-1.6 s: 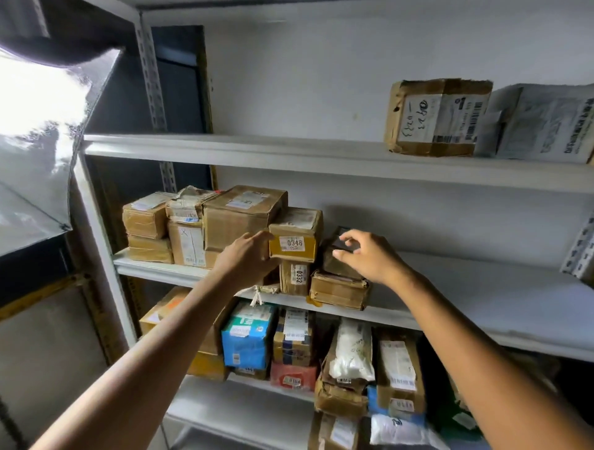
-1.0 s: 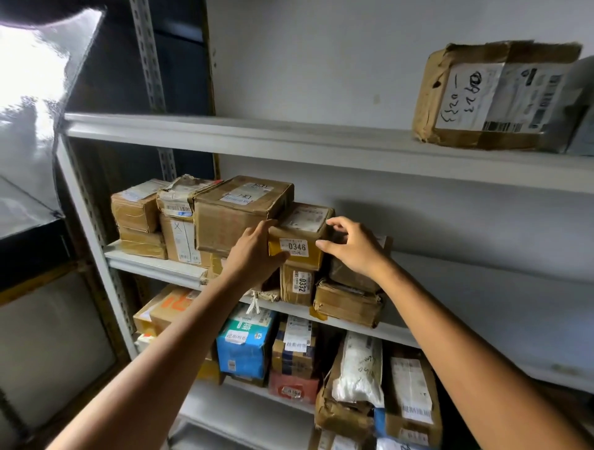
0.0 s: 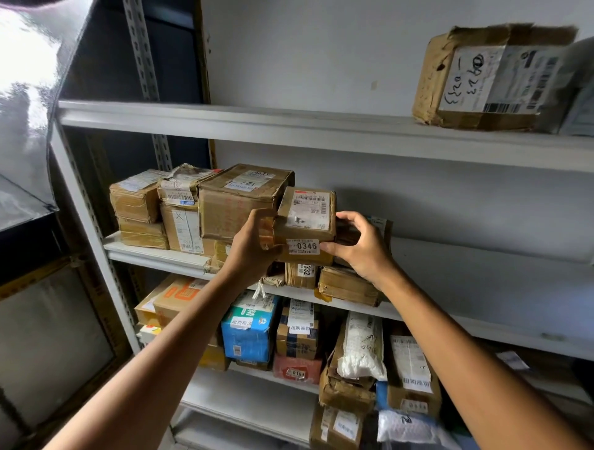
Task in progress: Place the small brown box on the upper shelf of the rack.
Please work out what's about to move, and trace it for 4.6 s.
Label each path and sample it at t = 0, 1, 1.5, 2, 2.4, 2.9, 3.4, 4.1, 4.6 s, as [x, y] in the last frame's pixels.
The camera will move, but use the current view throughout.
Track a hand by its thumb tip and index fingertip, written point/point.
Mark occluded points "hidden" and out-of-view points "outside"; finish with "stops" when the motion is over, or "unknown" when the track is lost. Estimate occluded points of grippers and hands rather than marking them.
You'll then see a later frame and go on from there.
small yellow-brown box labeled 0346: [305, 225] [451, 266] [506, 274] [495, 269] [508, 266] [500, 264] [467, 256] [505, 274] [581, 288]
left hand: [283, 248]/[275, 215] [423, 291]/[414, 248] [482, 303]/[474, 259] [472, 297]/[455, 249] [486, 289]/[478, 239] [477, 285]/[469, 240] [442, 288]/[430, 247] [488, 292]/[481, 257] [569, 302]/[557, 273]
right hand: [320, 245]/[334, 215] [475, 298]/[497, 258] [532, 311]/[549, 271] [537, 306]/[552, 270] [552, 306]/[568, 275] [543, 297]/[563, 268] [514, 289]/[530, 257] [548, 303]/[563, 279] outside

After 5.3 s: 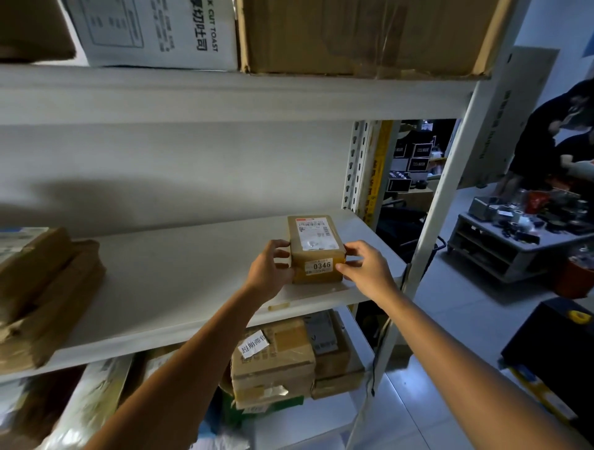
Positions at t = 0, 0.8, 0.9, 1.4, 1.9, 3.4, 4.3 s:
small brown box with blue-white label: [26, 267] [26, 267] [26, 267] [26, 267] [6, 272] [36, 245] [36, 253]
left hand: [295, 272]/[288, 246] [44, 275]/[44, 257] outside outside outside outside outside
right hand: [338, 267]/[343, 248] [158, 269]/[176, 245] [117, 276]/[135, 252] outside/[12, 257] outside/[17, 249] [39, 285]/[50, 249] [26, 287]/[52, 241]

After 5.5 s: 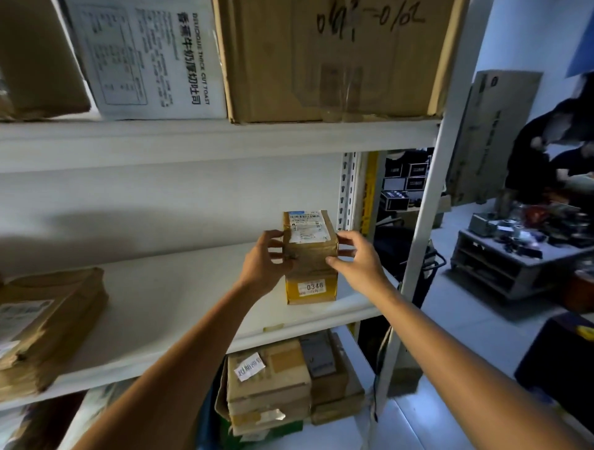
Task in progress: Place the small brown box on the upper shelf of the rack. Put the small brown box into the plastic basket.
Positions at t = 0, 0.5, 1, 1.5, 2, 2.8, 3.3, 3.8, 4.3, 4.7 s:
crumpled brown box with yellow tape: [42, 329] [42, 329] [42, 329] [42, 329] [24, 334] [51, 331] [61, 335] [72, 334] [136, 341] [240, 350]
left hand: [291, 264]/[283, 235] [276, 257]/[273, 244] [120, 304]/[121, 283] outside outside outside outside outside [32, 420]/[46, 347] [148, 435]/[163, 347]
right hand: [328, 259]/[337, 235] [332, 255]/[338, 240] [196, 307]/[210, 284] [25, 356]/[54, 324] [1, 361]/[43, 318] [39, 374]/[60, 319] [53, 382]/[72, 321] [33, 394]/[67, 328] [79, 421]/[123, 347] outside/[250, 381]

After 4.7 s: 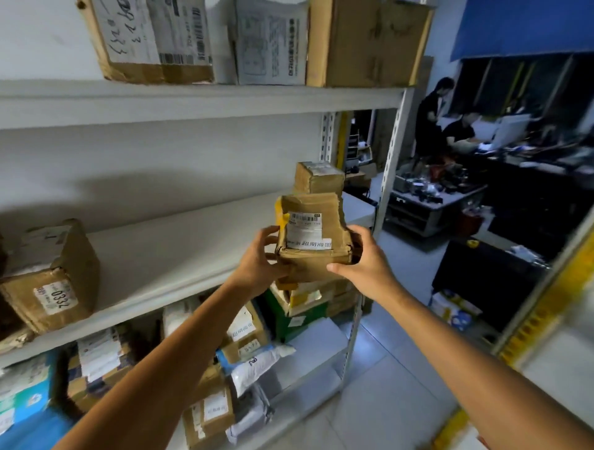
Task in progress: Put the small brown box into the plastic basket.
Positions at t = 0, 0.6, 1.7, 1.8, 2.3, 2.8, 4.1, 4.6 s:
crumpled brown box with yellow tape: [313, 237] [414, 264] hidden hidden hidden outside outside outside
left hand: [292, 270]/[281, 230] [381, 287]/[387, 247] outside outside unknown
right hand: [328, 268]/[345, 230] [413, 303]/[451, 273] unknown

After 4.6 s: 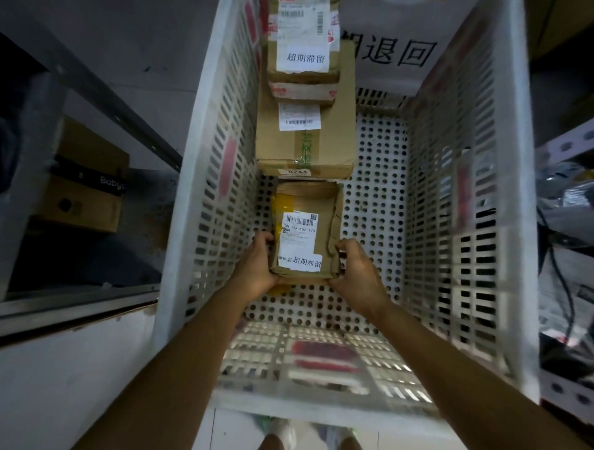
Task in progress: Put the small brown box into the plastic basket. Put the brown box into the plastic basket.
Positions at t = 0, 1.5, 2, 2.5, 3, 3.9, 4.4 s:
crumpled brown box with yellow tape: [306, 231] [323, 317] [323, 317] hidden hidden hidden hidden

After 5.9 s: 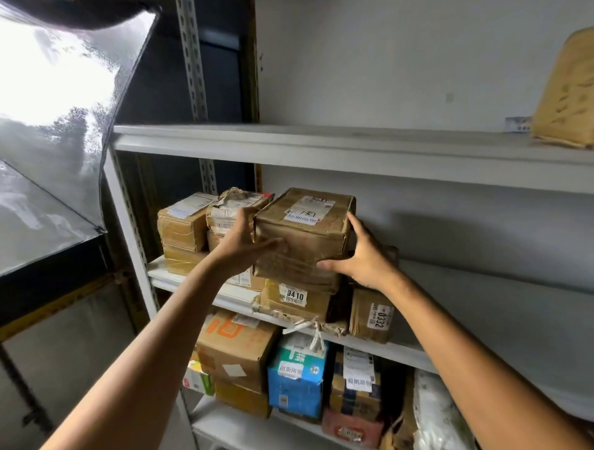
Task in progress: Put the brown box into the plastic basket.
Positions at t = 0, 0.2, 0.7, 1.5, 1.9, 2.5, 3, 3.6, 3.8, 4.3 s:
larger taped brown cardboard box: [303, 237] [303, 236] [303, 237] [392, 254] outside hidden hidden hidden hidden hidden
left hand: [281, 247]/[262, 212] [278, 252]/[263, 215] [279, 255]/[267, 215] [363, 280]/[347, 231] [538, 328]/[521, 263] outside outside unknown
right hand: [313, 269]/[347, 213] [314, 270]/[348, 214] [318, 274]/[349, 221] [417, 296]/[456, 248] outside unknown

